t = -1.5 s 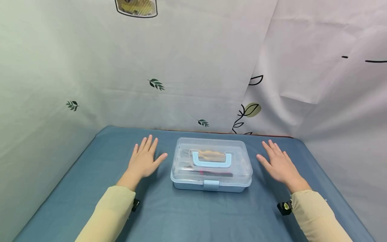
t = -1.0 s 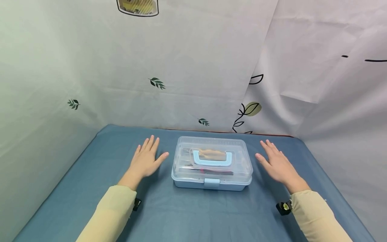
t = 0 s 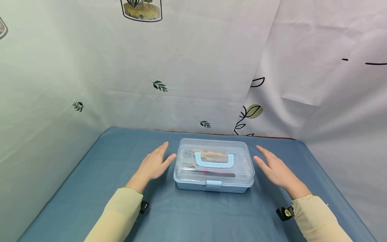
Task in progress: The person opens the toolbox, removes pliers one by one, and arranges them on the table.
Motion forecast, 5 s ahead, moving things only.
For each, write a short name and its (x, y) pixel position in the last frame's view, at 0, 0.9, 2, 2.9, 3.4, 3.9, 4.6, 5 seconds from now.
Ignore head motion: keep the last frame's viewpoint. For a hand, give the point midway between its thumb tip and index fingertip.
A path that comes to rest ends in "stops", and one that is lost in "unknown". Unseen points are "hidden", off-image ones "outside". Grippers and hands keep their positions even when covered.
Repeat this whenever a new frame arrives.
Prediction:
left hand: (168, 149) (171, 151) (177, 153) stops
right hand: (255, 153) (252, 153) (243, 157) (224, 180) (218, 191) (216, 191) stops

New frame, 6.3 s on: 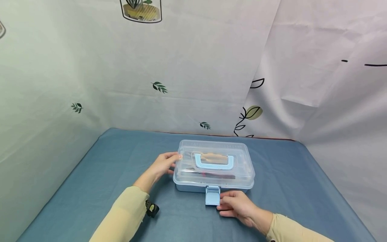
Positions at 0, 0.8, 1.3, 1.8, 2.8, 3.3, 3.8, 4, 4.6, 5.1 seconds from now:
left hand: (176, 155) (177, 155) (176, 155) (175, 155) (178, 167) (178, 167) (179, 164) (178, 162) (179, 157) (178, 155)
right hand: (218, 203) (221, 201) (222, 197) (232, 174) (244, 168) (245, 170) (246, 167) (246, 164) (247, 159) (247, 156)

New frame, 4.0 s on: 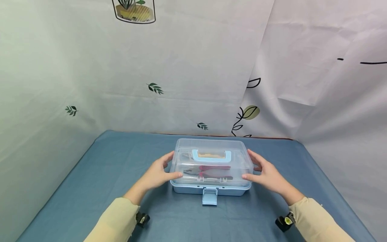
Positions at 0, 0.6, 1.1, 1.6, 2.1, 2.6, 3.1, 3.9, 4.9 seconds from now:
light blue toolbox with clear lid: (212, 166) (211, 165) (211, 165) (211, 165) (211, 164) (211, 164) (211, 163) (211, 160) (211, 157)
left hand: (175, 164) (176, 158) (175, 157) (175, 159) (175, 157) (174, 154) (174, 151) (175, 140) (173, 134)
right hand: (244, 164) (244, 159) (245, 156) (245, 155) (246, 158) (247, 159) (247, 158) (248, 146) (246, 136)

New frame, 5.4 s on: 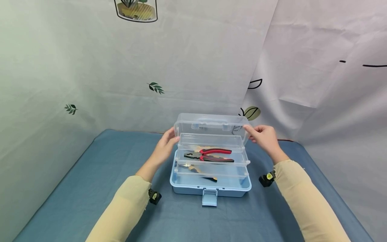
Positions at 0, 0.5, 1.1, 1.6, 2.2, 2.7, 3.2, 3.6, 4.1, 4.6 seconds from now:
right hand: (246, 132) (245, 130) (245, 126) (246, 124) (245, 127) (245, 128) (246, 129) (244, 130) (242, 132) (240, 137)

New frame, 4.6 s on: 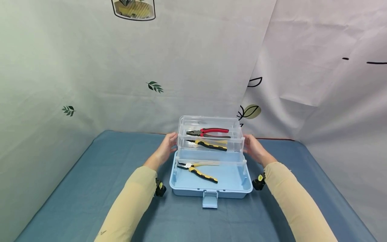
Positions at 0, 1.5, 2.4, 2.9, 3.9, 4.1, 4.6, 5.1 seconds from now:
left hand: (172, 135) (175, 139) (174, 154) stops
right hand: (240, 136) (239, 136) (234, 126) (227, 127) (222, 131) (224, 131) (225, 132) (229, 132)

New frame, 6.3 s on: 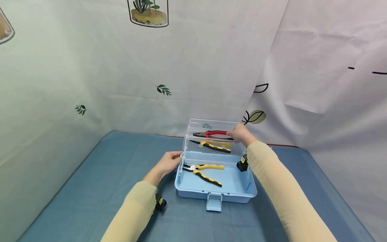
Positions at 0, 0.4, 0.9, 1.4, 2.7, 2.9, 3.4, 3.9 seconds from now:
right hand: (229, 136) (228, 136) (228, 132) (220, 133) (212, 136) (212, 136) (213, 134) (218, 134)

